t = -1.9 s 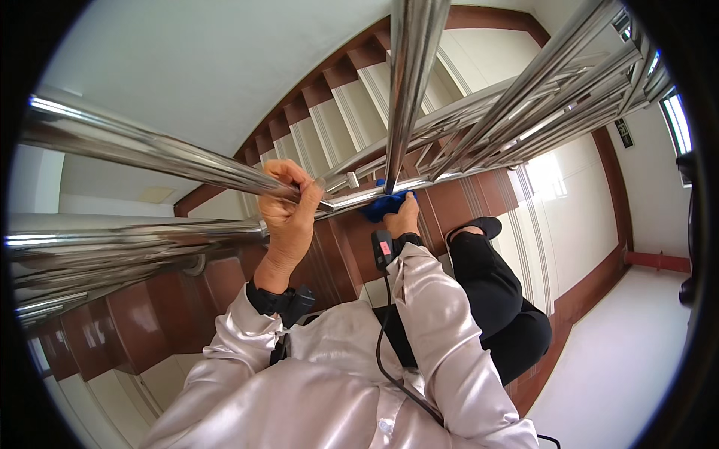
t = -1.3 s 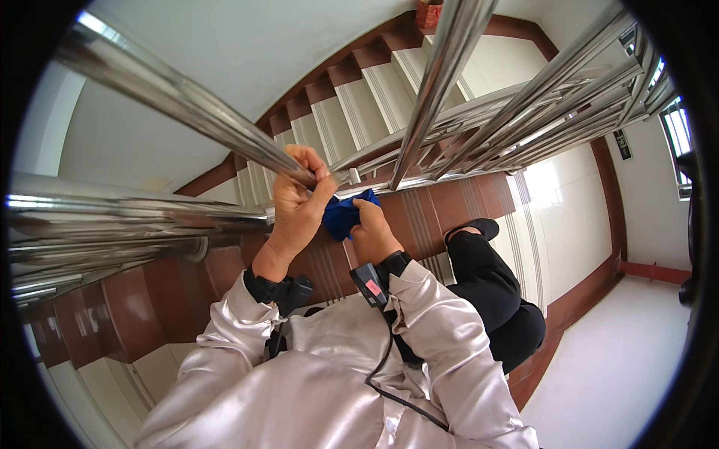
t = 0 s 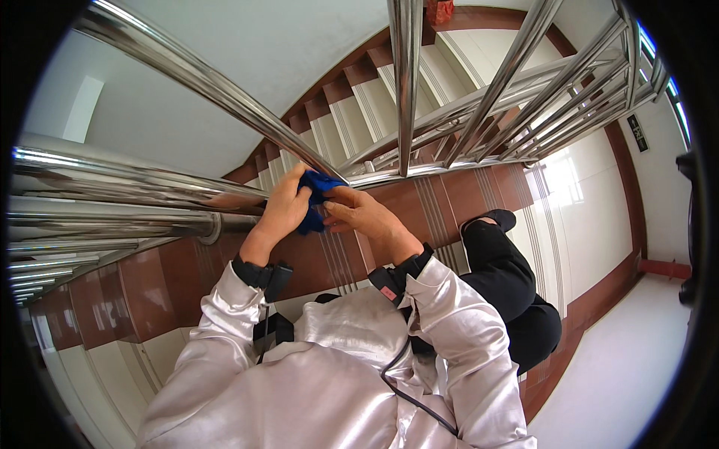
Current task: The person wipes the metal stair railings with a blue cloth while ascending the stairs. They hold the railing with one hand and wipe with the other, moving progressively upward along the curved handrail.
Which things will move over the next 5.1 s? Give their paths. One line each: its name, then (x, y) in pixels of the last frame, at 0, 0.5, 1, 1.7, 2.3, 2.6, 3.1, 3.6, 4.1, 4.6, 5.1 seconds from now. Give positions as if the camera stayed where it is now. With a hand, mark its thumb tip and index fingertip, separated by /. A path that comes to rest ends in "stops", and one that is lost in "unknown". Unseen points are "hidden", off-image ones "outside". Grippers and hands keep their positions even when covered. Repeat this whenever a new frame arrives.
blue cloth: (317, 198) (323, 195) (313, 202) (311, 190) (306, 189) (307, 194) (312, 229) (343, 205) (373, 201) (389, 192) (402, 212)
left hand: (308, 188)/(313, 171) (311, 179)/(317, 166) (325, 176)/(322, 176) (310, 205)/(307, 179) (301, 201)/(313, 176) (300, 217)/(313, 194) (292, 219)/(306, 214) (332, 193)/(341, 183) (370, 194)/(374, 185) (385, 193)/(389, 185) (400, 221)/(405, 197)
right hand: (326, 204)/(322, 197) (348, 181)/(344, 184) (358, 176)/(351, 179) (361, 173)/(355, 175) (371, 172)/(365, 175) (363, 176)/(358, 179) (369, 178)/(363, 183) (377, 176)/(370, 181) (393, 170)/(385, 172) (442, 168)/(435, 165) (424, 178)/(420, 184)

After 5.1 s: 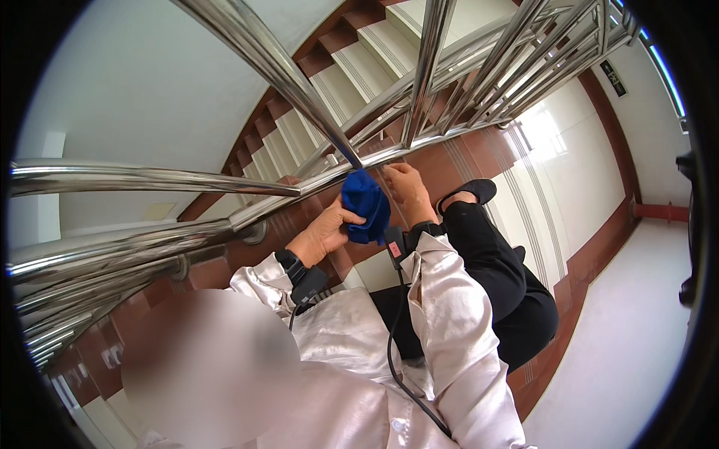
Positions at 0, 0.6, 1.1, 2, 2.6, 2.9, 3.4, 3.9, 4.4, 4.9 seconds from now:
blue cloth: (365, 207) (372, 189) (365, 142) (365, 158) (381, 150) (365, 177) (366, 165) (340, 196) (393, 165) (428, 133)
left hand: (364, 217)/(367, 189) (356, 194)/(366, 168) (341, 181)/(338, 151) (339, 187)/(347, 172) (341, 182)/(350, 169) (347, 187)/(347, 175) (370, 167)/(341, 144) (368, 171)/(350, 151) (362, 200)/(347, 165) (364, 192)/(351, 163)
right hand: (384, 165)/(381, 171) (376, 164)/(371, 164) (366, 151)/(373, 135) (370, 160)/(361, 153) (366, 174)/(373, 152) (372, 161)/(369, 163) (378, 149)/(356, 157) (364, 163)/(332, 165) (411, 157)/(404, 158) (421, 146)/(423, 132)

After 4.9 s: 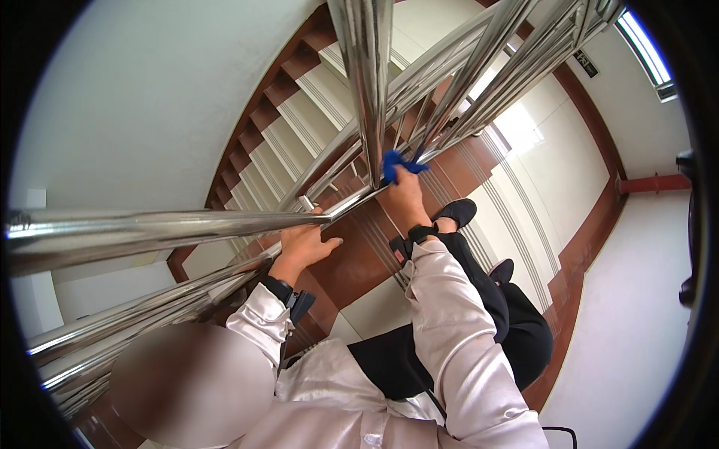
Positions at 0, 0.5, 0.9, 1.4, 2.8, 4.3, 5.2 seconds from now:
blue cloth: (398, 166) (387, 167) (391, 173) (390, 191) (392, 192) (369, 185) (370, 168)
left hand: (338, 242)/(322, 211) (329, 238)/(316, 218) (328, 231)/(317, 219) stops
right hand: (393, 181)/(393, 165) (388, 176)/(384, 172) (382, 195)/(380, 174) (398, 182)/(392, 181) (391, 172)/(387, 172) (363, 195)/(376, 169) (354, 170)/(367, 159)

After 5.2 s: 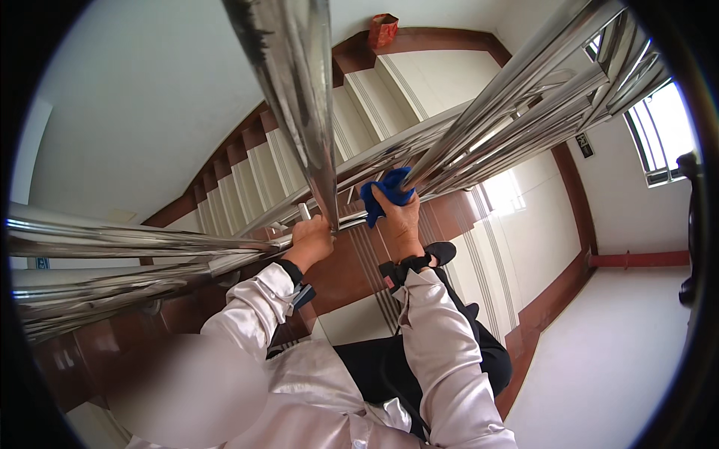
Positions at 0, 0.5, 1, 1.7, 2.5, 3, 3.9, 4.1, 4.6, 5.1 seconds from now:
blue cloth: (386, 192) (388, 185) (391, 190) (399, 224) (335, 221) (338, 224) (333, 217) (339, 219) (334, 197) (327, 120)
left hand: (330, 240)/(324, 228) (331, 241)/(323, 227) (345, 224)/(344, 215) (343, 227)/(344, 214) (312, 238)/(307, 201) (347, 158)/(333, 184) (352, 168)/(334, 179) (353, 167)/(337, 180) (371, 216)/(340, 166) (283, 231)/(248, 179)
right hand: (373, 190)/(386, 184) (382, 173)/(393, 172) (387, 173)/(396, 173) (390, 225)/(406, 202) (315, 226)/(324, 205) (315, 222)/(328, 209) (329, 229)/(321, 203) (332, 224)/(326, 202) (314, 216)/(321, 189) (235, 138)/(290, 89)

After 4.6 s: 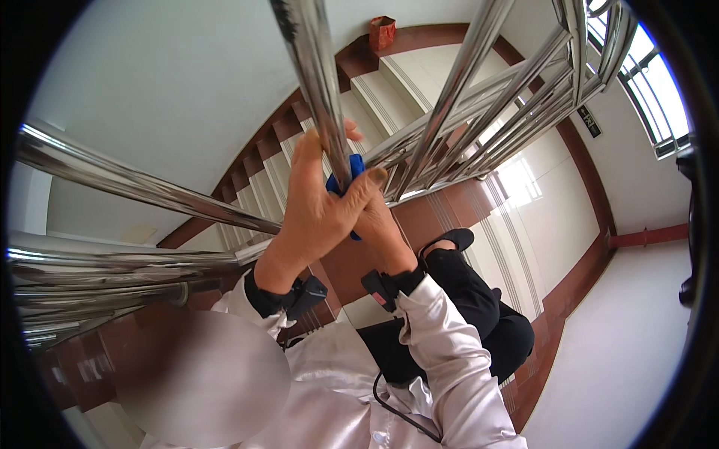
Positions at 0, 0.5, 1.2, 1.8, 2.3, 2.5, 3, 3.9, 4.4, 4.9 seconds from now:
blue cloth: (349, 177) (333, 79) (357, 193) (349, 237) (331, 246) (335, 243) (336, 240) (328, 230) (322, 221) (325, 232)
left hand: (380, 169)/(349, 131) (303, 192)/(271, 150) (332, 232)/(315, 202) (349, 239)/(345, 221) (320, 222)/(321, 219) (321, 212)/(324, 214) (321, 216)/(324, 213) (336, 222)/(323, 198) (331, 233)/(329, 209) (336, 208)/(335, 208)
right hand: (332, 195)/(336, 171) (265, 95)/(303, 62) (352, 203)/(357, 176) (341, 236)/(336, 224) (331, 254)/(341, 232) (336, 238)/(341, 225) (338, 239)/(342, 226) (359, 209)/(340, 215) (395, 189)/(377, 192) (401, 183)/(388, 183)

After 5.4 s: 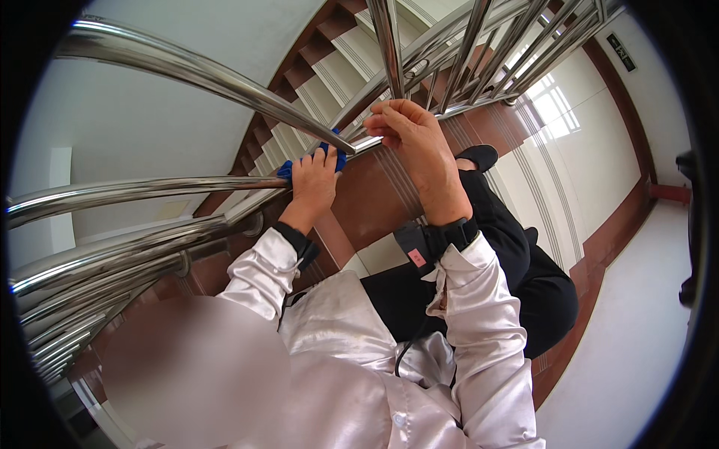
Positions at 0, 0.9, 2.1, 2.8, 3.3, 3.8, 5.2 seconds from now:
blue cloth: (320, 161) (326, 175) (318, 158) (376, 126) (378, 156) (384, 148) (412, 153)
left hand: (338, 173)/(333, 149) (333, 142)/(324, 147) (327, 165)/(321, 155) (377, 140)/(381, 122) (387, 123)/(378, 124) (393, 120)/(382, 121) (407, 118)/(393, 103)
right hand: (387, 106)/(374, 110) (362, 120)/(359, 127) (383, 111)/(375, 116) (425, 87)/(411, 87) (454, 86)/(443, 84) (466, 83)/(456, 81) (434, 137)/(430, 143)

